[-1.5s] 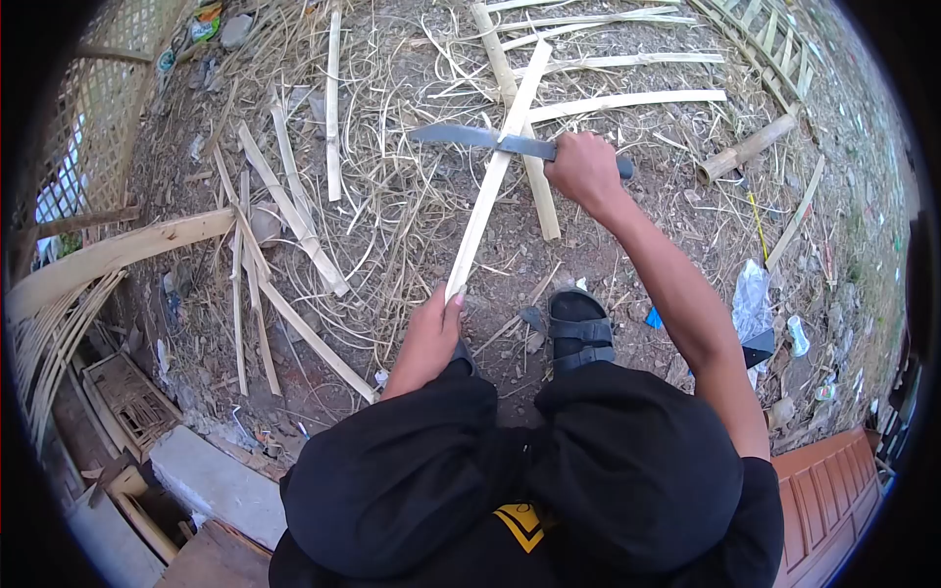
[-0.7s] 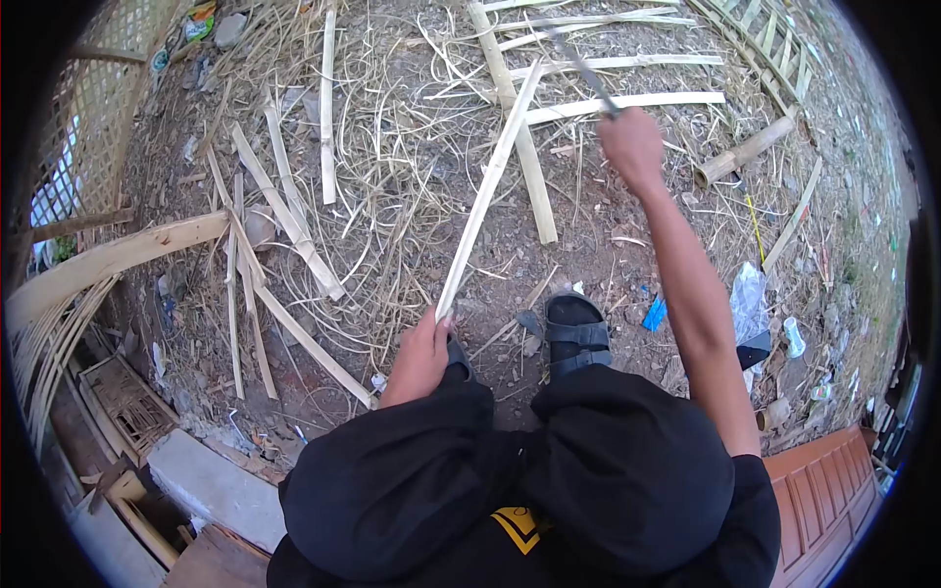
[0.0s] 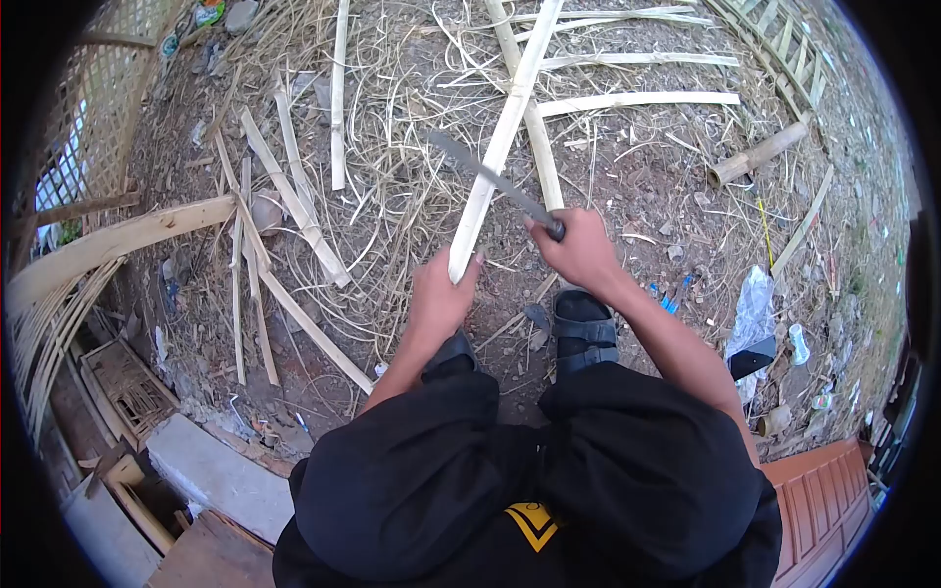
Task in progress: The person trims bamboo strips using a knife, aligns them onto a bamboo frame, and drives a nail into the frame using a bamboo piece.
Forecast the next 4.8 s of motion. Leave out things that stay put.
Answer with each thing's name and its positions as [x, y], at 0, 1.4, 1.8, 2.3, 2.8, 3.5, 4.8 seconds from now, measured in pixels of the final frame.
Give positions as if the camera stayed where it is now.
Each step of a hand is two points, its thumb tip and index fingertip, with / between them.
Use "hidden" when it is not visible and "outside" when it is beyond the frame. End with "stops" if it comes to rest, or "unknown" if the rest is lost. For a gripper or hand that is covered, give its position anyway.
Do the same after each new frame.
long knife with black handle: [500, 182] [483, 223] [547, 168] [549, 161] [534, 136] [599, 116] [620, 155]
flat pale bamboo strip: [506, 129] [505, 128] [509, 184] [511, 186] [516, 174] [523, 197] [477, 222]
left hand: [480, 259]/[466, 261] [472, 259]/[461, 261] [473, 292]/[461, 297] [473, 300]/[463, 302] [459, 302]/[443, 290] [440, 327]/[425, 310] [464, 264]/[461, 268]
right hand: [528, 222]/[545, 235] [529, 229]/[538, 224] [578, 184]/[585, 184] [569, 187]/[576, 183] [571, 188]/[581, 185] [573, 140]/[572, 169] [615, 171]/[620, 174]

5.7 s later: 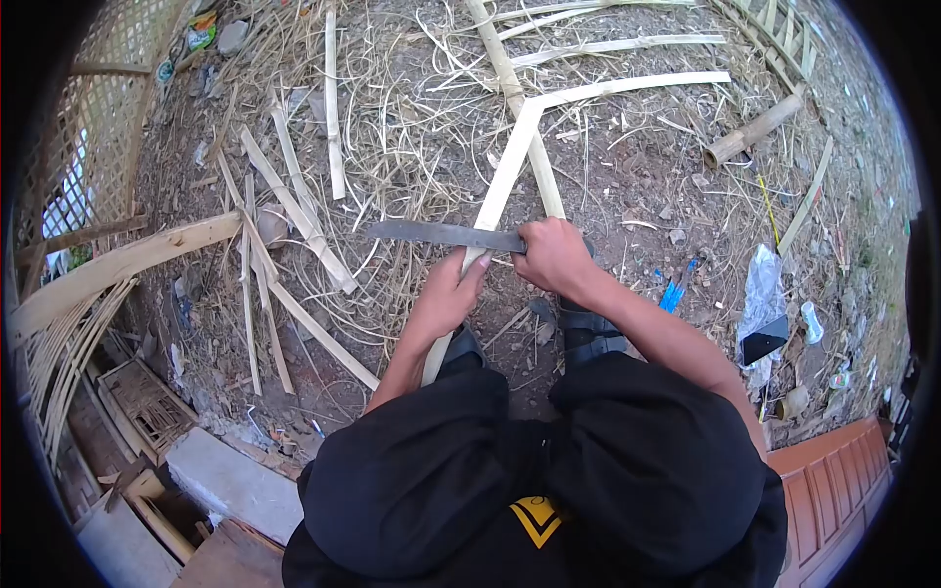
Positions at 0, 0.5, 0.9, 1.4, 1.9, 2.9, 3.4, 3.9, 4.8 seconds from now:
long knife with black handle: [478, 238] [507, 227] [493, 230] [473, 234] [501, 243] [495, 226] [684, 221] [716, 208] [716, 208]
flat pale bamboo strip: [482, 228] [471, 217] [405, 266] [455, 221] [494, 257] [469, 247] [423, 230] [427, 218] hidden
left hand: [486, 258]/[487, 263] [476, 262]/[479, 270] [416, 307]/[423, 311] [456, 265]/[458, 269] [490, 290]/[486, 272] [466, 289]/[468, 294] [436, 257]/[436, 252] [438, 247]/[439, 246] unknown
right hand: [522, 251]/[529, 246] [544, 221]/[553, 213] [679, 189]/[681, 200] [539, 248]/[546, 242] [543, 252]/[551, 242] [556, 239]/[558, 233] [666, 211]/[669, 231] [700, 193]/[694, 193] [503, 96]/[529, 101]

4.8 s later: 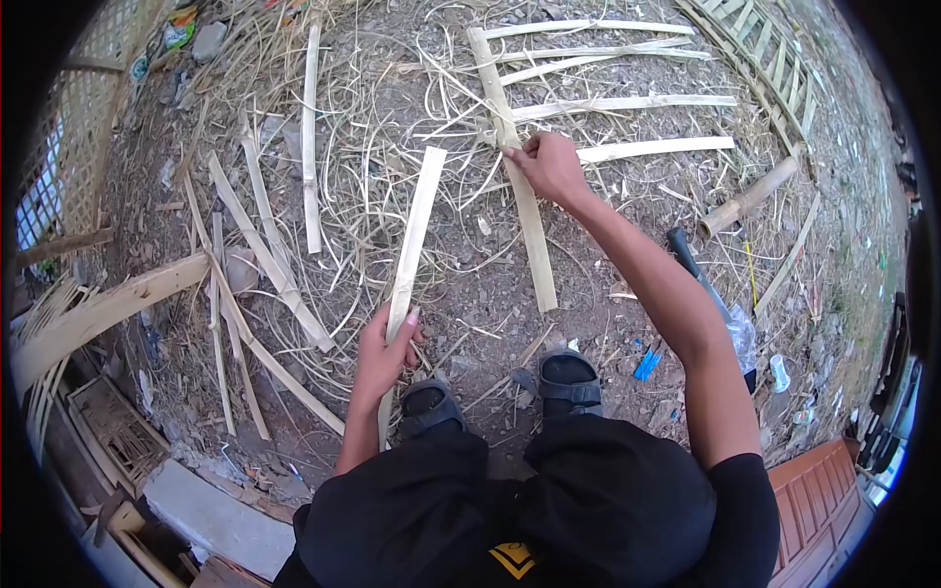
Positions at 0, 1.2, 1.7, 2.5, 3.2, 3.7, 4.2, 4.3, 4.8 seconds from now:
flat pale bamboo strip: hidden [396, 294] [412, 269] [429, 241] [433, 192] [552, 275] [643, 267] [651, 261] [658, 193]
bamboo frame of crossbar and slats: [591, 104] [523, 119] [526, 151] [555, 156] [576, 167] stops
right hand: [502, 155]/[529, 161] [522, 255]/[528, 233] [557, 274]/[562, 254] [567, 286]/[578, 271] [540, 365]/[535, 316] [607, 278]/[588, 275] [690, 229]/[681, 230] [695, 217]/[685, 219] [622, 246]/[614, 247]

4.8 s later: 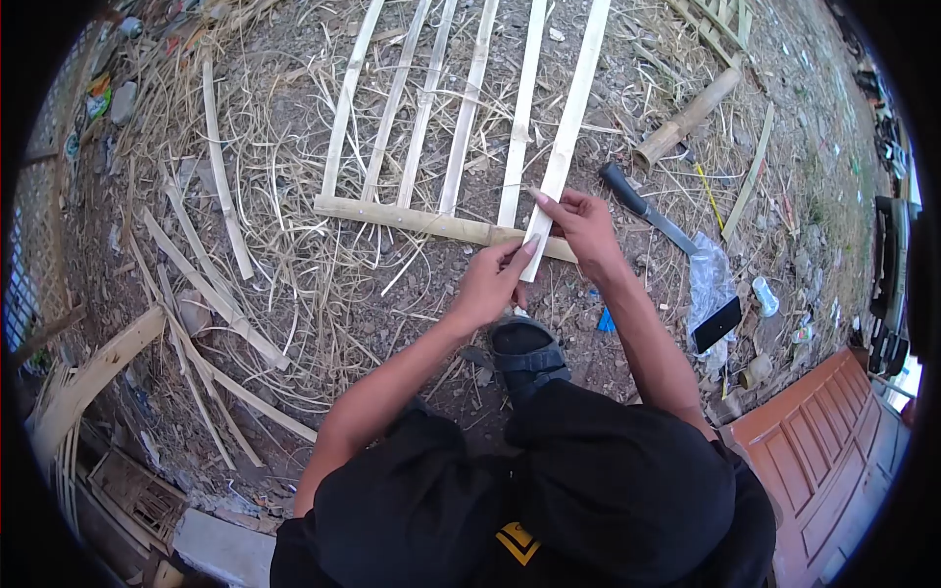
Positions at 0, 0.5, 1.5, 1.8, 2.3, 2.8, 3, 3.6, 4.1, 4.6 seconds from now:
left hand: [531, 251]/[536, 256] [531, 258]/[535, 261] [542, 249]/[545, 248] [541, 248]/[545, 247] [545, 250]/[550, 250] [544, 252]/[549, 252] [542, 252]/[548, 251] [513, 262]/[518, 265] stops
right hand: [539, 195]/[535, 199] [551, 167]/[552, 171] [553, 190]/[562, 182] [555, 193]/[563, 182] [555, 197]/[561, 187] [554, 197]/[560, 189] [557, 198]/[561, 192] [531, 248]/[530, 245] [532, 226]/[535, 225] [536, 230]/[539, 227]

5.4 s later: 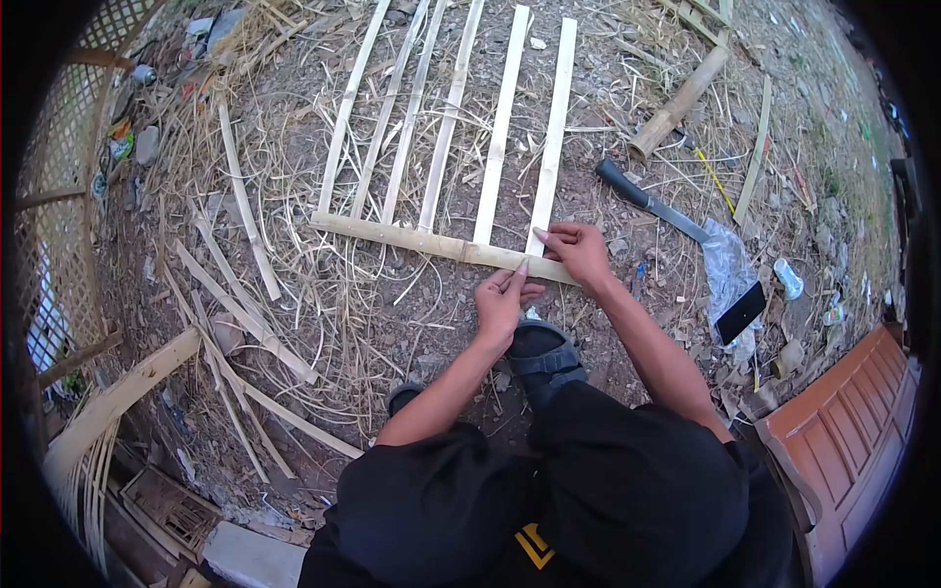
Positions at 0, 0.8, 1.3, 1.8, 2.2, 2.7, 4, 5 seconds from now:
left hand: [523, 266]/[532, 269] [520, 268]/[527, 269] [521, 267]/[526, 269] [521, 266]/[526, 269] [498, 272]/[503, 276] [464, 194]/[444, 159] [488, 203]/[476, 172] [495, 210]/[485, 176]
right hand: [539, 233]/[544, 231] [533, 257]/[540, 227] [535, 236]/[538, 226] [532, 239]/[537, 228] [531, 260]/[539, 228] [528, 259]/[538, 230] [537, 235]/[538, 234] [537, 235]/[538, 235]

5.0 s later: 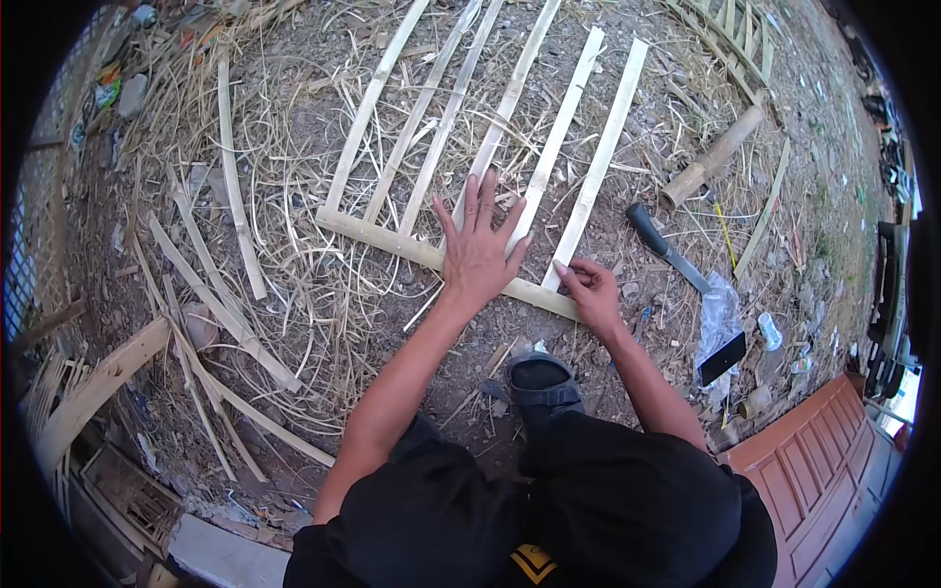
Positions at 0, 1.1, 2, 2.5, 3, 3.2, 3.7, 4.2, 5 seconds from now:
flat pale bamboo strip: [600, 163] [609, 169] [606, 169] [600, 172] [606, 173] [607, 175] [602, 178] [590, 180] [587, 181]
left hand: [526, 240]/[521, 201] [528, 241]/[524, 200] [529, 240]/[525, 199] [539, 314]/[528, 323] [549, 304]/[547, 316] [550, 302]/[549, 316] [550, 301]/[557, 312] [532, 304]/[541, 315] [528, 301]/[530, 306]
right hand: [559, 270]/[558, 268] [560, 270]/[558, 269] [565, 273]/[566, 268] [564, 268]/[566, 266] [566, 268]/[565, 266] [567, 270]/[566, 268] [565, 275]/[564, 272] [545, 286]/[548, 272] [541, 280]/[547, 267]

